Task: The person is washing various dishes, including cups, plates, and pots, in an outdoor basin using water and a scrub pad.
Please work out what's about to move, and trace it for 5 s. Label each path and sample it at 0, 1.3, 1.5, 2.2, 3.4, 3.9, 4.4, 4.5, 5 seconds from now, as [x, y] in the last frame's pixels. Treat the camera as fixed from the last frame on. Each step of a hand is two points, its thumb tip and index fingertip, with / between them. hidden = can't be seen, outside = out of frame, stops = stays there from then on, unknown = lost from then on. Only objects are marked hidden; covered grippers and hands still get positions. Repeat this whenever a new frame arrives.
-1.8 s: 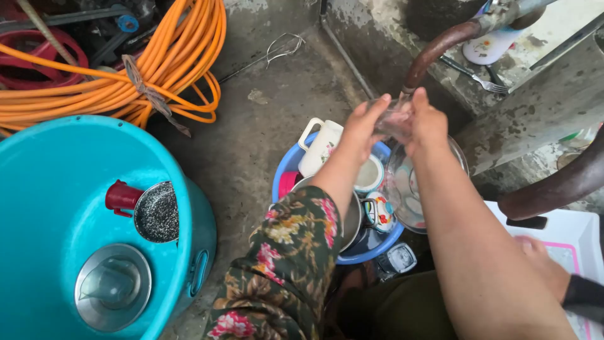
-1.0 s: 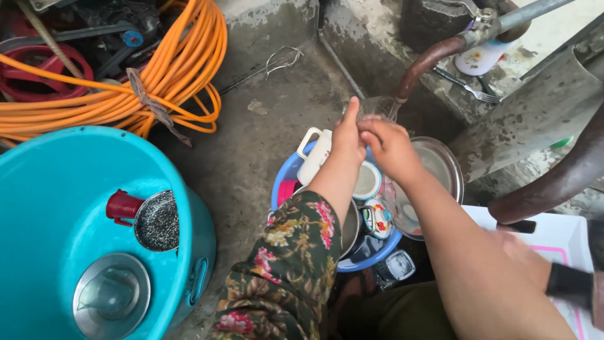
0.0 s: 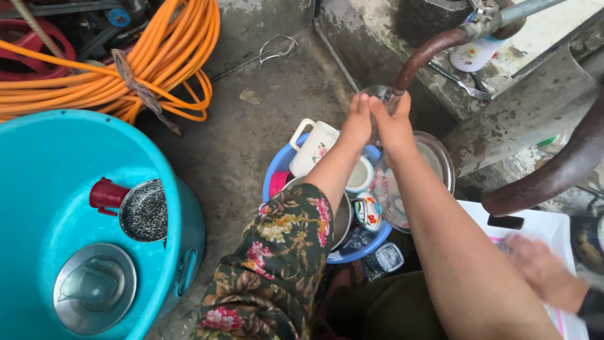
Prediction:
clear drinking glass: [379, 102] [381, 104] [380, 107] [382, 113] [377, 113] [374, 122] [373, 120] [375, 117] [375, 113]
left hand: [365, 96]/[365, 92] [366, 85]/[367, 96] [367, 87]/[374, 95] [376, 90]/[378, 101] [365, 91]/[367, 98] [388, 119]/[386, 127] [384, 139]/[384, 118] [385, 140]/[372, 100] [389, 134]/[391, 118]
right hand: [375, 99]/[386, 88] [369, 118]/[391, 106] [373, 128]/[391, 96] [374, 136]/[375, 124] [389, 94]/[378, 105] [390, 94]/[382, 115] [379, 104]/[379, 125] [379, 100]/[378, 121] [382, 96]/[382, 117]

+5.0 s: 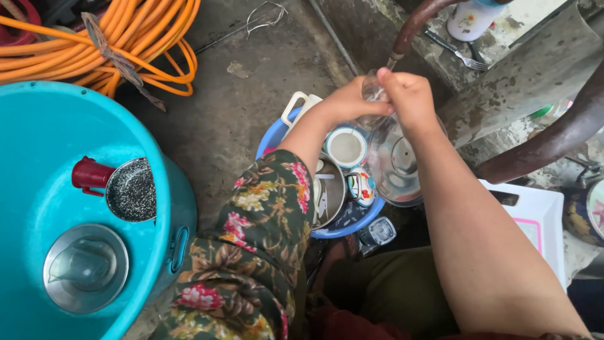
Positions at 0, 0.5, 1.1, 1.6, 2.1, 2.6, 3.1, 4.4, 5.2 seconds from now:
clear drinking glass: [377, 91] [385, 85] [385, 81] [371, 64] [324, 54] [264, 41] [185, 24] [143, 186] [144, 187]
steel pot lid with black knob: [404, 159] [404, 159] [398, 155] [408, 94] [337, 81] [356, 78] [336, 90] [201, 103] [224, 99]
left hand: [391, 113]/[393, 96] [390, 114]/[381, 67] [392, 111]/[381, 61] [382, 96]/[365, 46] [333, 67]/[354, 40] [313, 53]/[330, 24] [239, 37]/[184, 4] [170, 194]/[160, 198] [147, 121]/[132, 117]
right hand: [384, 72]/[384, 95] [425, 99]/[431, 105] [414, 157]/[421, 160] [432, 95]/[439, 88] [369, 112]/[367, 110] [382, 108]/[379, 106] [374, 101]/[361, 101] [288, 109]/[282, 110] [317, 101]/[314, 103]

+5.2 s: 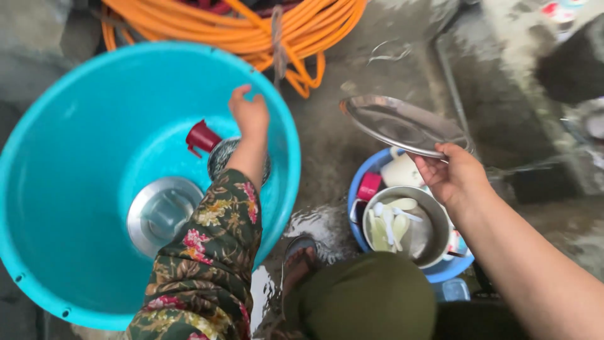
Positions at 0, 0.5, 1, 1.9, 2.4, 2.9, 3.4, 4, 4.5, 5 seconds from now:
clear drinking glass: [236, 158] [251, 165] stops
steel pot lid with black knob: [404, 127] [465, 154] [506, 149] [501, 186] [504, 172] [511, 183] stops
left hand: [257, 96]/[246, 88] [455, 62]/[449, 52] [433, 119]/[413, 115] [447, 158]/[444, 157] [448, 154]/[444, 154] [451, 161]/[448, 154] [452, 165]/[445, 158] [454, 169]/[449, 160] stops
right hand: [442, 146]/[436, 146] [505, 182]/[491, 179] [521, 199]/[516, 195] [471, 172]/[484, 150] [489, 161]/[506, 140] [469, 151]/[486, 121] [489, 144]/[489, 122] [498, 143]/[503, 122] [500, 141]/[502, 124] [494, 143]/[488, 127]

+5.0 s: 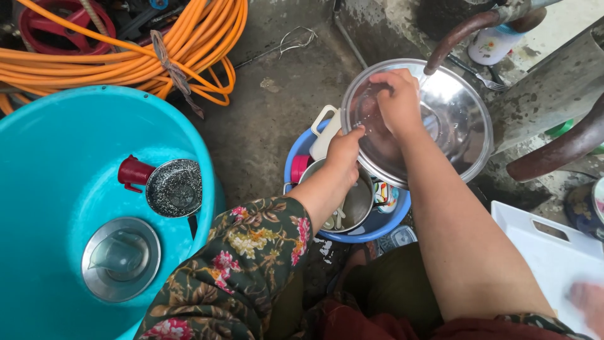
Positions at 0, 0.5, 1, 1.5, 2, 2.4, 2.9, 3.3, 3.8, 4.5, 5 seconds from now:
steel pot lid with black knob: [416, 124] [416, 122] [372, 105] [368, 102] [378, 109] [369, 104] [368, 107] [342, 95] [362, 96] [377, 99] [406, 104]
left hand: [361, 126]/[361, 120] [362, 126]/[360, 120] [332, 112]/[335, 107] [326, 114]/[326, 109] [317, 108]/[324, 110] [316, 114]/[324, 107] [324, 109]/[308, 108] [308, 93]/[309, 78] [359, 140]/[371, 124] [354, 104]/[356, 91] [375, 95]/[380, 82]
right hand: [386, 93]/[375, 81] [385, 93]/[375, 76] [358, 115]/[363, 90] [419, 113]/[418, 109] [432, 109]/[430, 112] [417, 117]/[417, 112] [426, 101]/[434, 103] [395, 96]/[383, 105] [409, 106]/[406, 99] [420, 96]/[417, 89] [460, 106]/[453, 102]

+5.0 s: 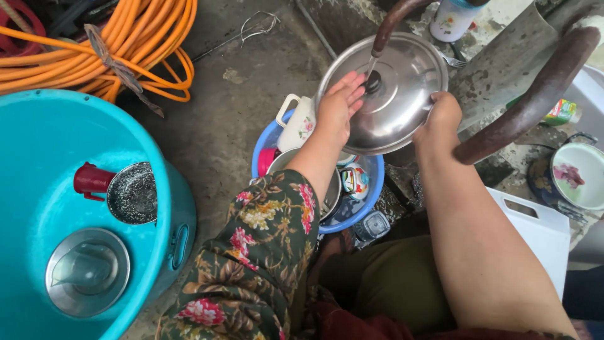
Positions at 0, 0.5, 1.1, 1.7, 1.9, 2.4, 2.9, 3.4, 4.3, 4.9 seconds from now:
steel pot lid with black knob: [382, 93] [330, 101] [340, 88] [351, 81] [357, 69] [341, 82] [328, 96] [356, 67] [348, 84] [344, 79]
left hand: [351, 84]/[355, 71] [342, 59]/[354, 41] [377, 118]/[395, 92] [336, 84]/[324, 59] [363, 105]/[366, 72] [340, 64]/[302, 51] [352, 66]/[345, 45] [342, 77]/[325, 54] [303, 73]/[301, 63] [311, 68]/[312, 51]
right hand: [436, 92]/[428, 89] [380, 88]/[373, 85] [406, 77]/[382, 74] [421, 88]/[397, 80] [425, 82]/[401, 72] [388, 79]/[370, 73] [389, 84]/[366, 80] [423, 84]/[403, 67] [419, 82]/[395, 76] [417, 80]/[393, 76]

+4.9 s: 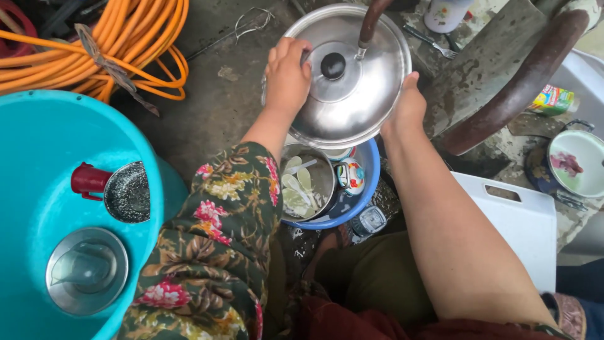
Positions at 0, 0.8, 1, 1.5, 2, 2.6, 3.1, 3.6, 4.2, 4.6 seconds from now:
steel pot lid with black knob: [342, 76] [337, 78] [340, 79] [349, 76] [338, 91] [346, 95] [347, 96] [299, 94] [224, 93] [144, 92]
left hand: [308, 66]/[309, 48] [307, 71]/[309, 45] [310, 70]/[318, 58] [381, 117]/[397, 96] [364, 54]/[366, 48] [338, 48]/[334, 58] [312, 68]/[306, 67] [304, 87]/[282, 63] [282, 83]/[261, 63] [135, 131]/[118, 85]
right hand: [415, 75]/[391, 71] [412, 70]/[390, 67] [415, 76]/[391, 73] [417, 93]/[404, 88] [401, 72]/[378, 76] [407, 76]/[384, 78] [415, 85]/[392, 82] [365, 72]/[344, 74] [291, 72]/[286, 78] [159, 69]/[149, 77]

